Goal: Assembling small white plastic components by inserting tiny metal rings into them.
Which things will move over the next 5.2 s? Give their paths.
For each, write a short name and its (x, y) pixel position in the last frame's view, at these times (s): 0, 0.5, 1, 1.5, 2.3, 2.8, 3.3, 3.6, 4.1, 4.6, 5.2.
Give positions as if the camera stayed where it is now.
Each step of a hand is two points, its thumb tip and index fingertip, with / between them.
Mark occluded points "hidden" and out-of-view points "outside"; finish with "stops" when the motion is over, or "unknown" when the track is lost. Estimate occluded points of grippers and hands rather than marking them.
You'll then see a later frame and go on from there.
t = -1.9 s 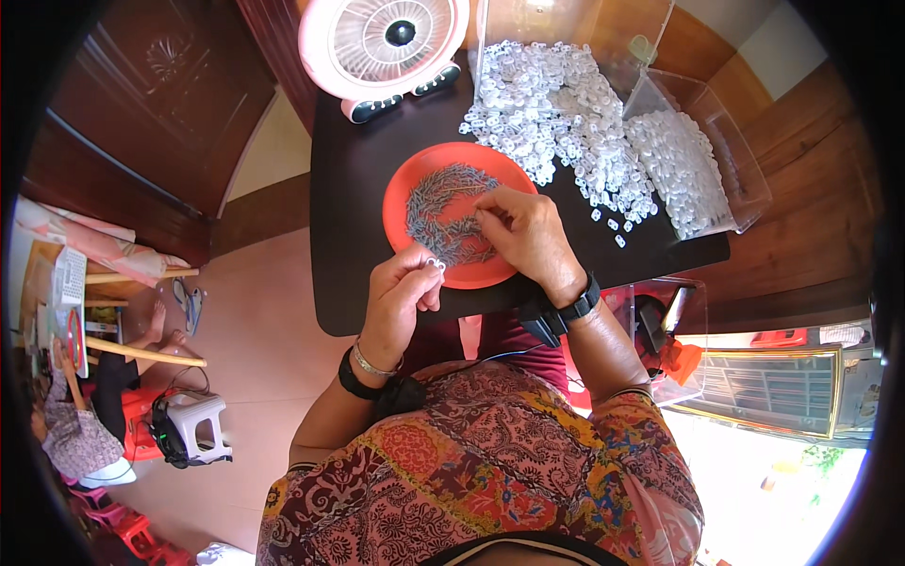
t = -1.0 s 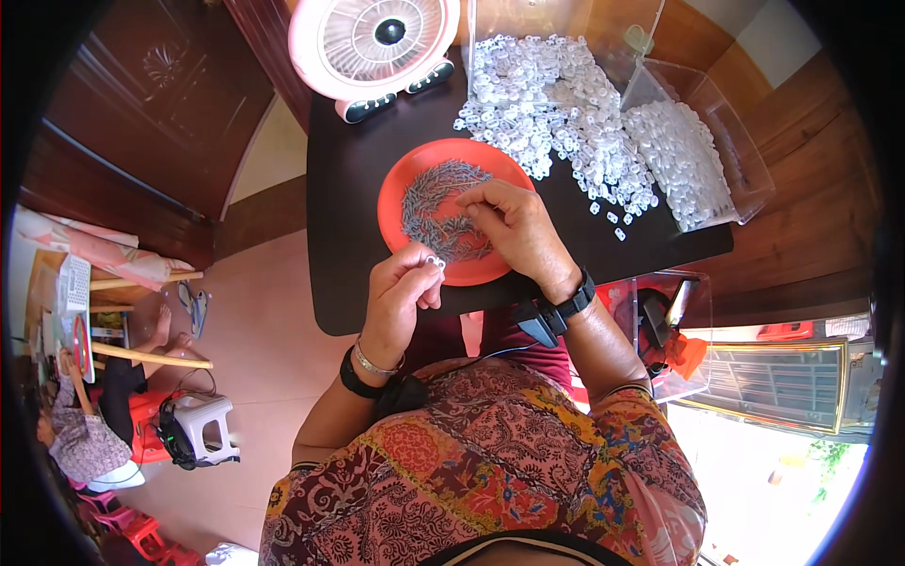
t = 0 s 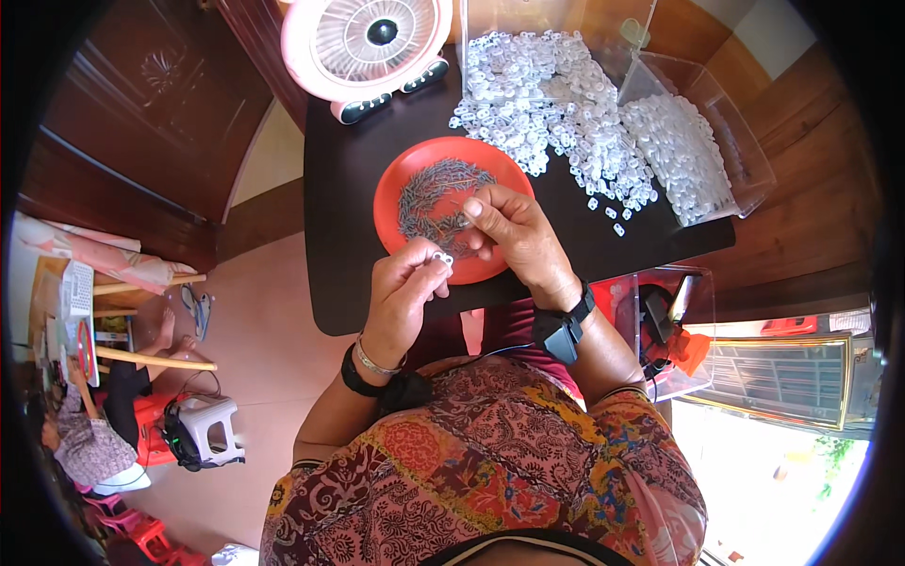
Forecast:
small white plastic cord-lock insert: (444, 259) (466, 254) (442, 232) (460, 225) (463, 249) (462, 252) (459, 252) (456, 250) (465, 254) (463, 261) (446, 258)
tiny metal spring: (464, 214) hidden hidden hidden (469, 241) (467, 246) (464, 243) (462, 242) (469, 249) (462, 250) (453, 251)
left hand: (442, 262)/(445, 275) (461, 257)/(462, 255) (436, 232)/(450, 247) (455, 225)/(463, 241) (458, 252)/(459, 269) (460, 256)/(459, 272) (456, 254)/(456, 275) (452, 251)/(452, 271) (462, 256)/(458, 278) (460, 262)/(452, 282) (442, 256)/(442, 278)
right hand: (468, 202)/(468, 226) (458, 224)/(461, 241) (465, 219)/(464, 239) (478, 208)/(481, 232) (475, 227)/(478, 240) (472, 234)/(477, 240) (466, 240)/(472, 245) (477, 228)/(468, 227) (473, 247)/(476, 249) (494, 247)/(494, 241) (596, 184)/(602, 184)

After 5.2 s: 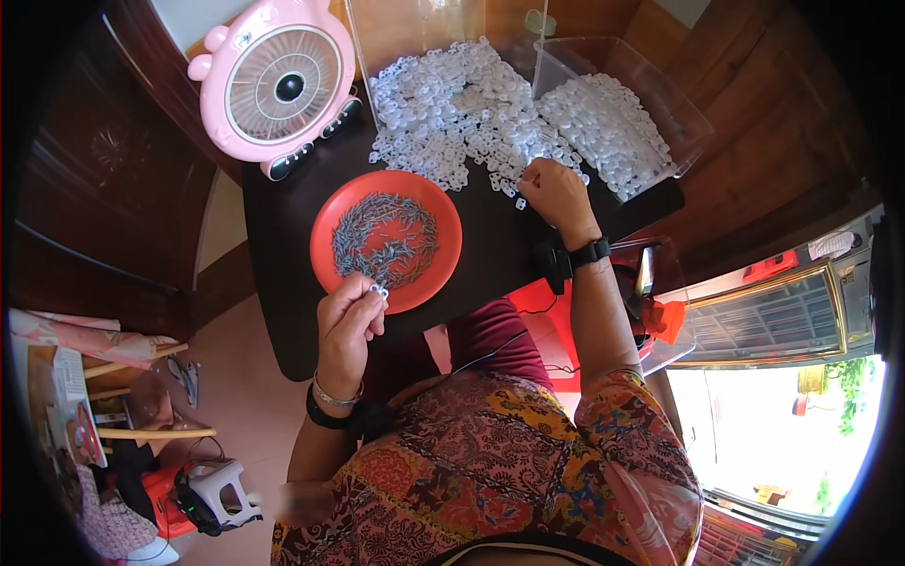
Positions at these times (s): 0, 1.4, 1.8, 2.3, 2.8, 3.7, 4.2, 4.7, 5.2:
small white plastic cord-lock insert: (379, 291) hidden (398, 290) (399, 293) (398, 293) (400, 291) (405, 287) (412, 296) (416, 299)
translucent two-hole cord-lock shell: hidden (408, 273) (408, 276) (406, 274) (406, 279) (401, 283) (405, 279) (413, 293) (417, 298)
right hand: (525, 183)/(532, 181) (423, 271)/(411, 260) (421, 273)/(411, 263) (419, 275)/(409, 264) (418, 278)/(409, 267) (415, 282)/(404, 271) (413, 302)/(402, 272) (407, 309)/(400, 276) (409, 313)/(407, 291)

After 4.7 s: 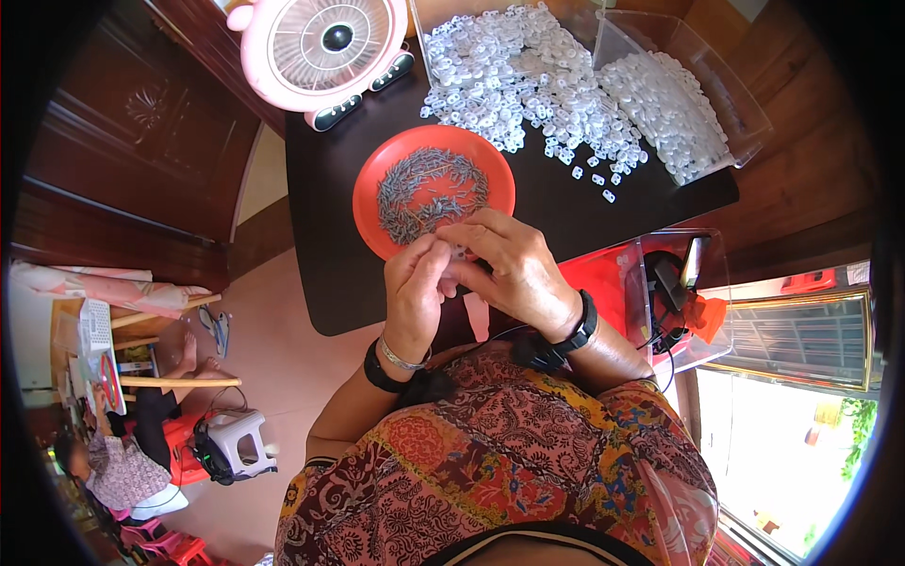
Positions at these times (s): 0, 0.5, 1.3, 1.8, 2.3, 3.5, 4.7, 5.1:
small white plastic cord-lock insert: (458, 255) (462, 258) (454, 262) (466, 259) (478, 255) hidden hidden hidden
translucent two-hole cord-lock shell: (460, 252) (464, 257) (457, 261) (469, 257) (483, 254) hidden hidden hidden
small white plastic cord-lock insert: hidden hidden hidden hidden hidden (555, 132) (460, 271) (450, 266)
left hand: (443, 242)/(464, 250) (442, 251)/(464, 265) (438, 259)/(452, 278) (444, 264)/(454, 285) (450, 256)/(460, 277) (429, 266)/(445, 281) (448, 264)/(463, 270) (444, 264)/(452, 274)
right hand: (452, 268)/(448, 232) (454, 271)/(454, 248) (450, 285)/(456, 251) (453, 287)/(460, 263) (480, 272)/(491, 243) (552, 139)/(552, 135) (474, 278)/(467, 261) (463, 278)/(453, 262)

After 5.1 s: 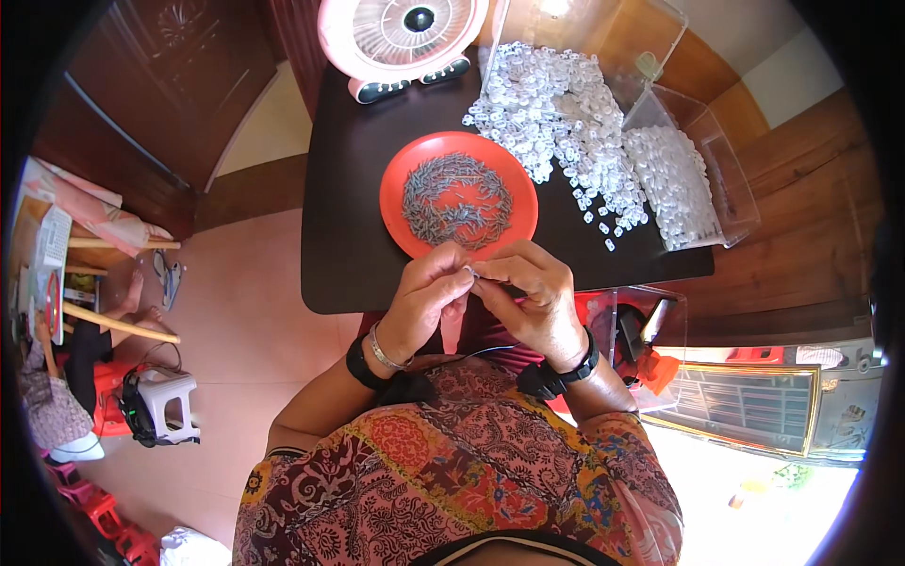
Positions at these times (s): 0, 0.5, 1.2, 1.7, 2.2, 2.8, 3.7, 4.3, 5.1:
small white plastic cord-lock insert: (471, 272) (434, 261) (429, 262) (447, 251) (419, 250) (419, 258) (421, 262) (421, 260) (459, 269)
left hand: (465, 268)/(467, 279) (431, 264)/(431, 274) (429, 268)/(427, 277) (446, 253)/(445, 265) (416, 249)/(417, 261) (413, 261)/(417, 268) (415, 264)/(418, 271) (419, 265)/(416, 271) (456, 270)/(453, 280)
right hand: (480, 286)/(479, 268) (470, 195)/(473, 193) (466, 190)/(471, 180) (500, 202)/(495, 195) (467, 217)/(457, 204) (501, 192)/(504, 181) (492, 197)/(487, 191) (465, 194)/(464, 188) (481, 253)/(480, 261)

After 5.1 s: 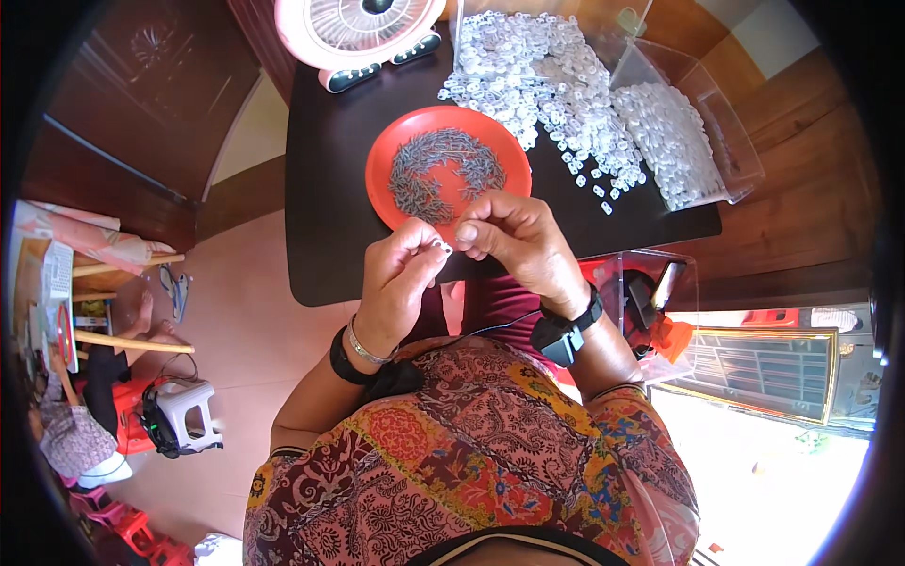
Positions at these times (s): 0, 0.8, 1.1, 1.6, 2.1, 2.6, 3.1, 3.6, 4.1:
small white plastic cord-lock insert: (443, 246) (449, 252) (443, 254) (420, 248) (420, 251) (429, 255) (436, 256) (450, 238) (440, 238)
translucent two-hole cord-lock shell: hidden hidden hidden hidden hidden hidden hidden (549, 136) (462, 165)
tiny metal spring: (457, 238) (454, 245) (443, 243) (427, 242) (427, 244) (436, 247) (442, 249) (458, 232) (446, 229)
left hand: (439, 248)/(437, 259) (443, 251)/(439, 266) (441, 253)/(430, 271) (419, 249)/(418, 263) (415, 250)/(417, 263) (421, 253)/(424, 266) (431, 256)/(431, 268) (446, 238)/(446, 250) (438, 236)/(438, 248)
right hand: (462, 228)/(463, 236) (456, 240)/(460, 247) (453, 250)/(459, 251) (587, 146)/(586, 143) (586, 151)/(579, 145) (572, 151)/(577, 146) (570, 147)/(563, 133) (550, 147)/(550, 134) (464, 178)/(451, 165)

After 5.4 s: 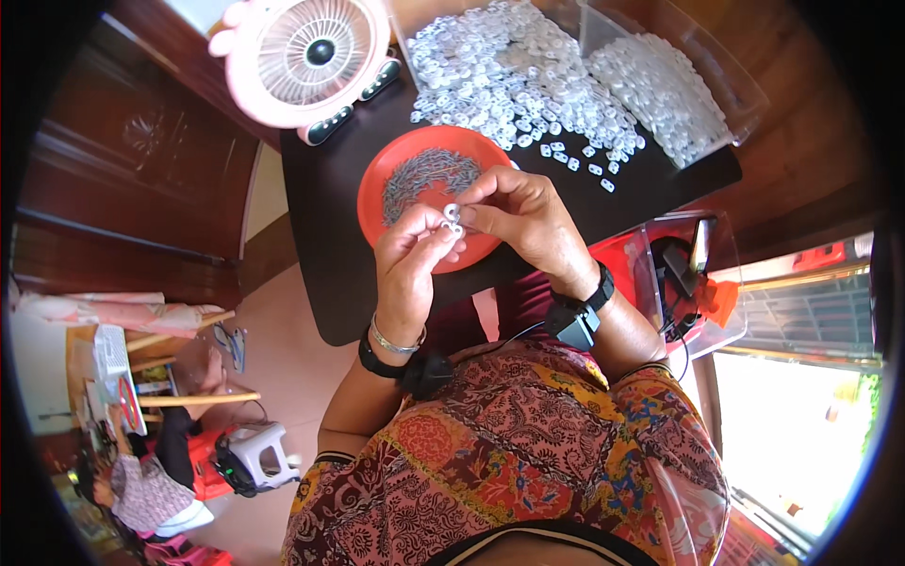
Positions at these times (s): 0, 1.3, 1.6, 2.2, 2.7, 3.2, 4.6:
small white plastic cord-lock insert: (454, 228) (483, 238) (487, 240) (483, 254) (479, 262) hidden hidden
translucent two-hole cord-lock shell: (452, 212) (486, 230) (488, 231) (484, 248) (482, 261) hidden hidden
small white plastic piece: hidden (468, 220) (468, 220) (468, 220) (468, 220) (468, 220) (421, 195)
left hand: (448, 225)/(453, 233) (477, 240)/(475, 257) (479, 238)/(485, 253) (468, 240)/(480, 257) (463, 253)/(468, 275) (443, 251)/(463, 267) (416, 202)/(425, 208)
right hand: (466, 212)/(464, 208) (499, 236)/(493, 225) (494, 254)/(492, 229) (484, 270)/(482, 232) (481, 279)/(480, 260) (560, 167)/(563, 145) (435, 197)/(436, 195)

